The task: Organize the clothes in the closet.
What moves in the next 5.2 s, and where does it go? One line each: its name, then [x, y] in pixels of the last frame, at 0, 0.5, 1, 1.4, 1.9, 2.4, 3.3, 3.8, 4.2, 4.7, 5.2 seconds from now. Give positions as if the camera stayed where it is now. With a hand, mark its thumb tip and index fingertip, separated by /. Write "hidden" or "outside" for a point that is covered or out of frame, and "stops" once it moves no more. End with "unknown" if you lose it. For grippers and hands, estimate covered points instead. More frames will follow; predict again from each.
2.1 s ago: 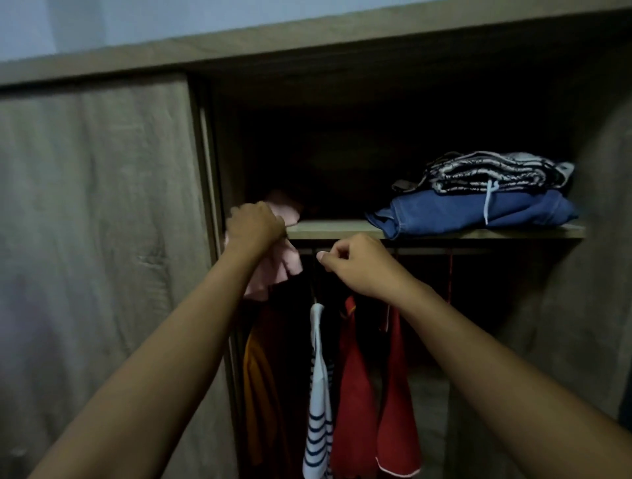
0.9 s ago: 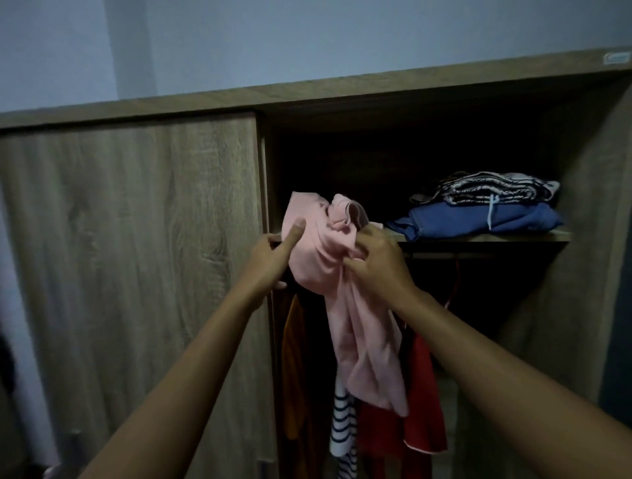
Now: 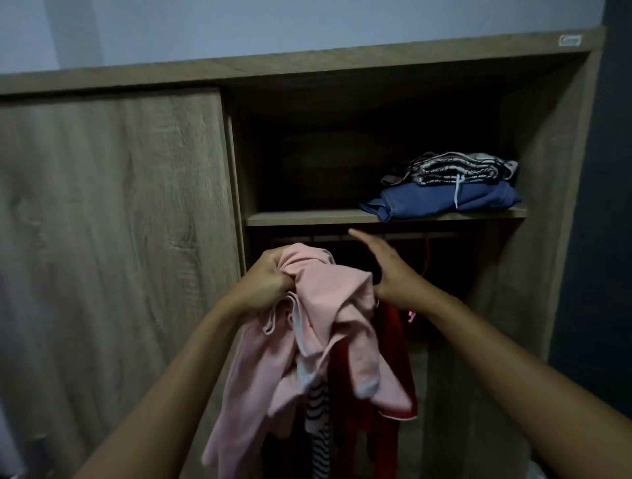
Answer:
pink polo shirt: [306, 336] [314, 348] [355, 355] [382, 357] [368, 365] [344, 380] [384, 394] [380, 398] [369, 379] [388, 373] [396, 391]
pink plastic hanger: [413, 314] [413, 314] [413, 314] [413, 314] [413, 314] [413, 314] [413, 314] [422, 294] [417, 298] [424, 291] [443, 281]
left hand: [295, 288]/[322, 262] [287, 268]/[289, 252] [320, 261]/[319, 260] [365, 325]/[346, 298] [356, 292]/[354, 284] [340, 258]/[334, 280] [322, 304]/[323, 294] [360, 286]/[370, 293] [365, 280]/[370, 296] [363, 282]/[366, 298] [383, 279]/[389, 292]
right hand: [354, 288]/[347, 232] [346, 318]/[328, 294] [355, 269]/[354, 268] [370, 270]/[370, 267] [374, 264]/[370, 265] [354, 304]/[363, 277] [395, 276]/[397, 279] [422, 280]/[425, 300] [414, 286]/[420, 302] [419, 286]/[418, 283] [436, 285]/[434, 280]

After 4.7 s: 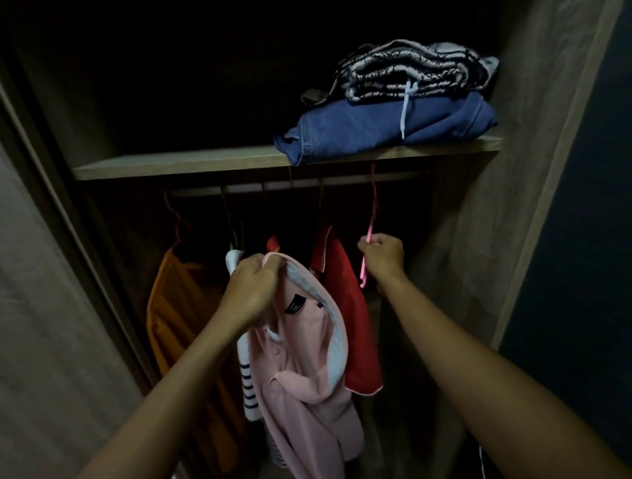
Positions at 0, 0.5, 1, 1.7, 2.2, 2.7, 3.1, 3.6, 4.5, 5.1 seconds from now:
pink polo shirt: [306, 375] [310, 408] [344, 465] outside outside outside outside outside outside outside
pink plastic hanger: [366, 252] [388, 243] [422, 329] hidden hidden outside outside outside hidden hidden
left hand: [275, 254]/[282, 273] [296, 252]/[308, 268] [314, 279]/[323, 300] [410, 333]/[408, 361] [438, 344]/[509, 382] [309, 381]/[304, 377] [296, 346]/[294, 355] [274, 329]/[278, 340] [386, 396]/[366, 452] outside
right hand: [360, 245]/[360, 241] [378, 246]/[377, 239] [409, 351]/[407, 340] outside outside outside outside outside outside/[588, 314] [559, 301]/[575, 317]

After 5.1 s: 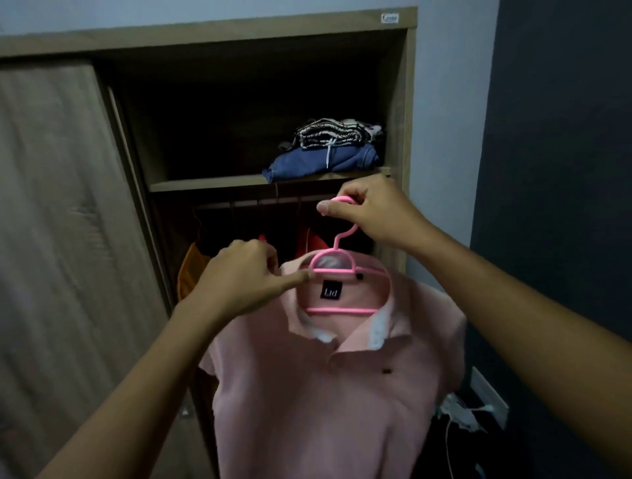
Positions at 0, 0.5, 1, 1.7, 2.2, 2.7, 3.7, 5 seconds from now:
pink polo shirt: [331, 380] [338, 384] [334, 403] [419, 403] [417, 363] [343, 311] [338, 293] [238, 300]
pink plastic hanger: [334, 275] [338, 274] [323, 288] [359, 315] [374, 290] [342, 245] [344, 219] hidden
red shirt with white trim: [311, 244] [311, 244] [311, 244] [311, 244] [319, 285] [288, 278] [303, 285] [279, 287]
left hand: [317, 270]/[270, 280] [306, 271]/[280, 283] [299, 285]/[276, 297] [313, 285]/[306, 287] [344, 254]/[337, 240] [311, 254]/[300, 249] [307, 242]/[295, 248] [130, 292]/[110, 277]
right hand: [319, 207]/[335, 217] [324, 202]/[331, 211] [361, 244]/[356, 243] [393, 296]/[415, 306] [404, 282]/[406, 297] [357, 246]/[359, 259] [348, 233]/[352, 238] [178, 370]/[183, 382]

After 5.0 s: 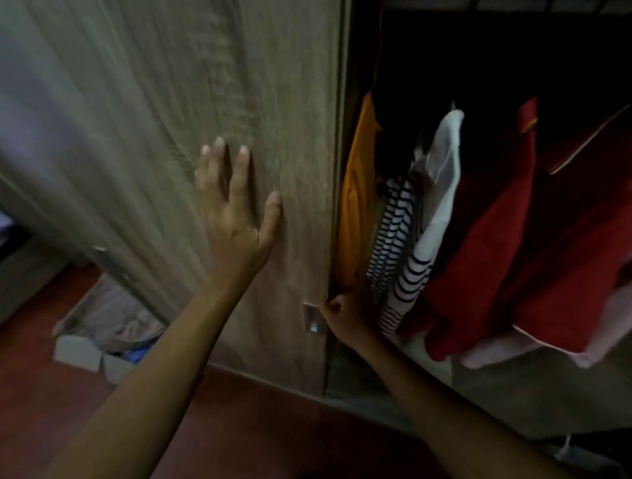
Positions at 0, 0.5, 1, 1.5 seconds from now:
wooden sliding closet door: [207, 168] [231, 185] [268, 187] [408, 201]
left hand: [272, 188]/[240, 151] [276, 189]/[242, 154] [328, 207]/[300, 167] [535, 249]/[533, 205]
right hand: [320, 300]/[330, 322] [311, 308]/[324, 329] [349, 319]/[360, 345] [491, 360]/[489, 380]

